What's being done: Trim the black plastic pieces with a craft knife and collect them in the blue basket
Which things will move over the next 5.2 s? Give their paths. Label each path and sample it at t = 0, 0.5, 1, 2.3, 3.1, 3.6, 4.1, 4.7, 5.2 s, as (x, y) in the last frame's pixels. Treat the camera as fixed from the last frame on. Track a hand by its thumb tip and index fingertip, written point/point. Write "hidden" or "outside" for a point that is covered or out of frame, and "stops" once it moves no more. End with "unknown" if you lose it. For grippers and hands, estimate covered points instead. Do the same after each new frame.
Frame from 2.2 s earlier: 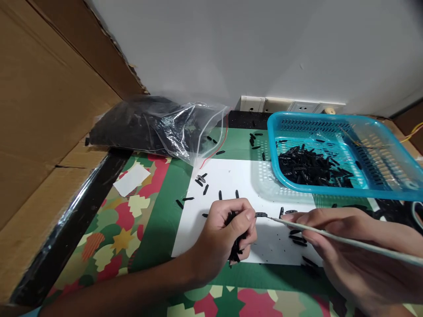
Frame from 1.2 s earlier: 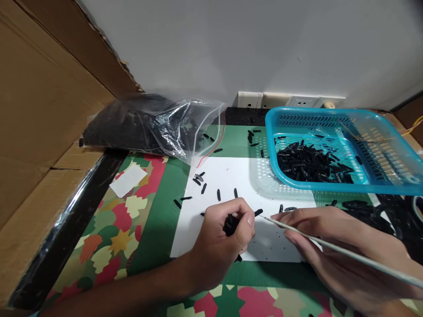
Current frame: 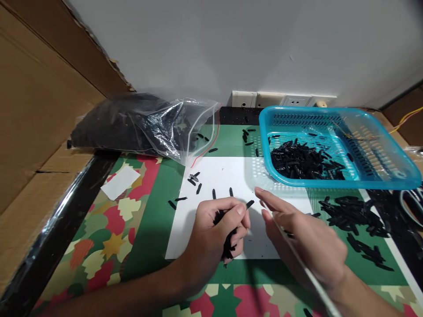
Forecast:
white craft knife: (301, 262) (326, 252) (326, 252) (327, 229) (323, 244) (318, 252) (263, 230) (314, 249) (324, 246)
handful of black plastic pieces: (227, 236) (227, 238) (228, 239) (226, 238) (231, 238) (226, 227) (233, 240) (226, 244) (222, 232)
left hand: (247, 202)/(244, 229) (246, 205)/(248, 232) (245, 206)/(246, 232) (243, 203)/(235, 228) (243, 199)/(237, 223) (244, 208)/(237, 233) (249, 197)/(243, 226) (248, 201)/(238, 228) (240, 193)/(226, 217)
right hand: (266, 218)/(268, 232) (271, 226)/(278, 235) (269, 225)/(277, 235) (268, 208)/(281, 218) (263, 224)/(276, 233) (265, 231)/(271, 240) (267, 229)/(252, 228) (270, 208)/(276, 222) (271, 214)/(275, 217)

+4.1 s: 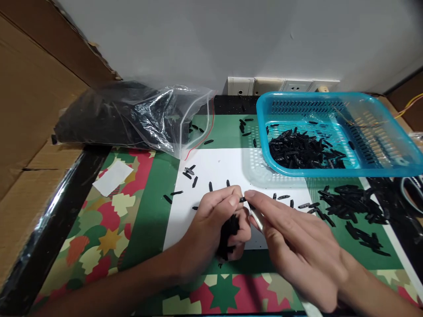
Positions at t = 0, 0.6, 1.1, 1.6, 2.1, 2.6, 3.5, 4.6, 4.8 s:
white craft knife: (259, 224) (314, 239) (324, 238) (249, 225) (257, 189) (252, 191) stops
handful of black plastic pieces: (228, 234) (222, 238) (217, 227) (211, 211) (211, 209) (217, 218) (224, 234) (222, 228) (221, 235)
small black plastic piece: (243, 200) (245, 205) (238, 196) (226, 178) (228, 178) (235, 185) hidden hidden hidden
small black plastic piece: hidden hidden (243, 232) (243, 232) (243, 232) (244, 237) (252, 203) hidden hidden
left hand: (245, 191)/(239, 219) (244, 194)/(234, 222) (235, 187)/(222, 211) (223, 174)/(214, 196) (225, 173)/(215, 198) (233, 178)/(221, 202) (247, 197)/(236, 216) (238, 188)/(230, 212) (246, 196)/(234, 218)
right hand: (264, 222)/(248, 221) (267, 200)/(273, 214) (268, 207)/(272, 210) (258, 199)/(250, 193) (260, 210)/(248, 205) (251, 237)/(249, 243) (254, 212)/(253, 208) (298, 216)/(287, 219) (308, 213)/(297, 202)

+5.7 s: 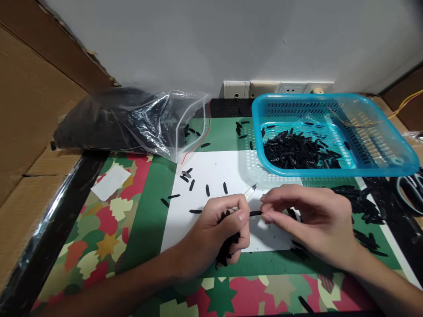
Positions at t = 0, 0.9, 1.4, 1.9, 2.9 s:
right hand: (265, 215)/(264, 209) (272, 225)/(270, 221) (260, 222)/(261, 227) (261, 217)/(261, 223) (261, 212)/(261, 233)

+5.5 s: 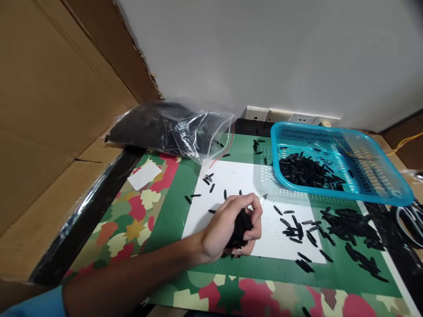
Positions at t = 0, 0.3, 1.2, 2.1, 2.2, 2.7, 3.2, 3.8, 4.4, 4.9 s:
handful of black plastic pieces: (240, 229) (238, 223) (245, 233) (243, 230) (243, 230) (243, 230) (242, 230) (244, 230) (242, 223) (240, 219)
left hand: (255, 193)/(253, 220) (255, 190)/(252, 217) (261, 200)/(261, 209) (259, 197)/(254, 215) (260, 197)/(256, 214) (260, 197)/(253, 215) (256, 197)/(251, 217) (264, 197)/(251, 219) (263, 197)/(251, 221) (260, 197)/(246, 221)
right hand: (216, 223)/(206, 231) (251, 239)/(236, 251) (267, 224)/(256, 223) (272, 207)/(267, 214) (272, 207)/(266, 213) (270, 207)/(267, 217) (269, 205)/(266, 218) (270, 204)/(266, 218) (268, 215)/(261, 220) (271, 213)/(264, 215)

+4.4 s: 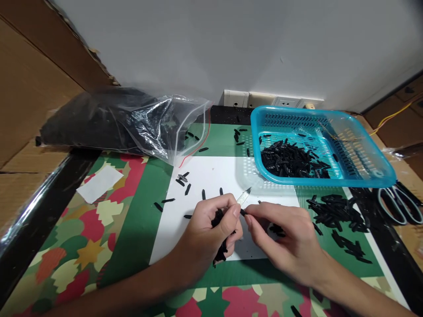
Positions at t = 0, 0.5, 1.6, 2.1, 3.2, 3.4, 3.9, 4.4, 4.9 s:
handful of black plastic pieces: (219, 236) (217, 231) (219, 227) (217, 233) (227, 256) (231, 258) (231, 267) (221, 267) (221, 256)
small black plastic piece: hidden hidden hidden hidden hidden hidden hidden (250, 223) (243, 218)
left hand: (243, 202)/(232, 230) (241, 201)/(226, 230) (239, 213)/(230, 243) (237, 202)/(224, 231) (239, 208)/(237, 240) (245, 213)/(240, 247) (249, 217)/(240, 259) (246, 211)/(231, 263) (242, 204)/(223, 246)
right hand: (250, 221)/(243, 227) (254, 218)/(246, 221) (245, 231)/(239, 231) (250, 219)/(243, 218) (242, 243)/(233, 239) (244, 244)/(242, 247) (242, 249)/(239, 259) (251, 220)/(256, 229) (245, 219)/(245, 220)

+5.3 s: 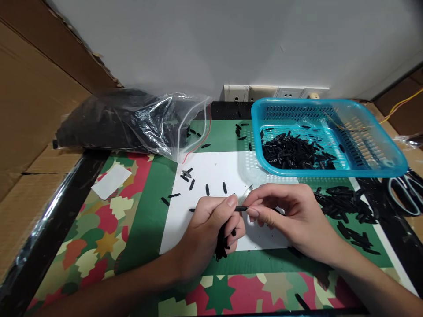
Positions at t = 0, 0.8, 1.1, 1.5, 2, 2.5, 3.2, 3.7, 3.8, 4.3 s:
handful of black plastic pieces: (222, 243) (222, 242) (221, 239) (222, 240) (223, 239) (223, 240) (222, 239) (222, 239) (222, 240) (219, 233)
left hand: (239, 194)/(223, 233) (239, 190)/(224, 232) (244, 192)/(224, 228) (243, 189)/(225, 233) (242, 189)/(224, 239) (239, 189)/(225, 238) (241, 190)/(224, 237) (241, 191)/(224, 238) (240, 190)/(225, 238) (236, 184)/(227, 220)
right hand: (246, 210)/(242, 213) (246, 206)/(245, 216) (246, 205)/(245, 213) (247, 207)/(246, 214) (247, 208)/(249, 226) (247, 204)/(252, 227) (245, 205)/(247, 221) (245, 204)/(245, 218) (245, 204)/(243, 215) (293, 172)/(299, 153)

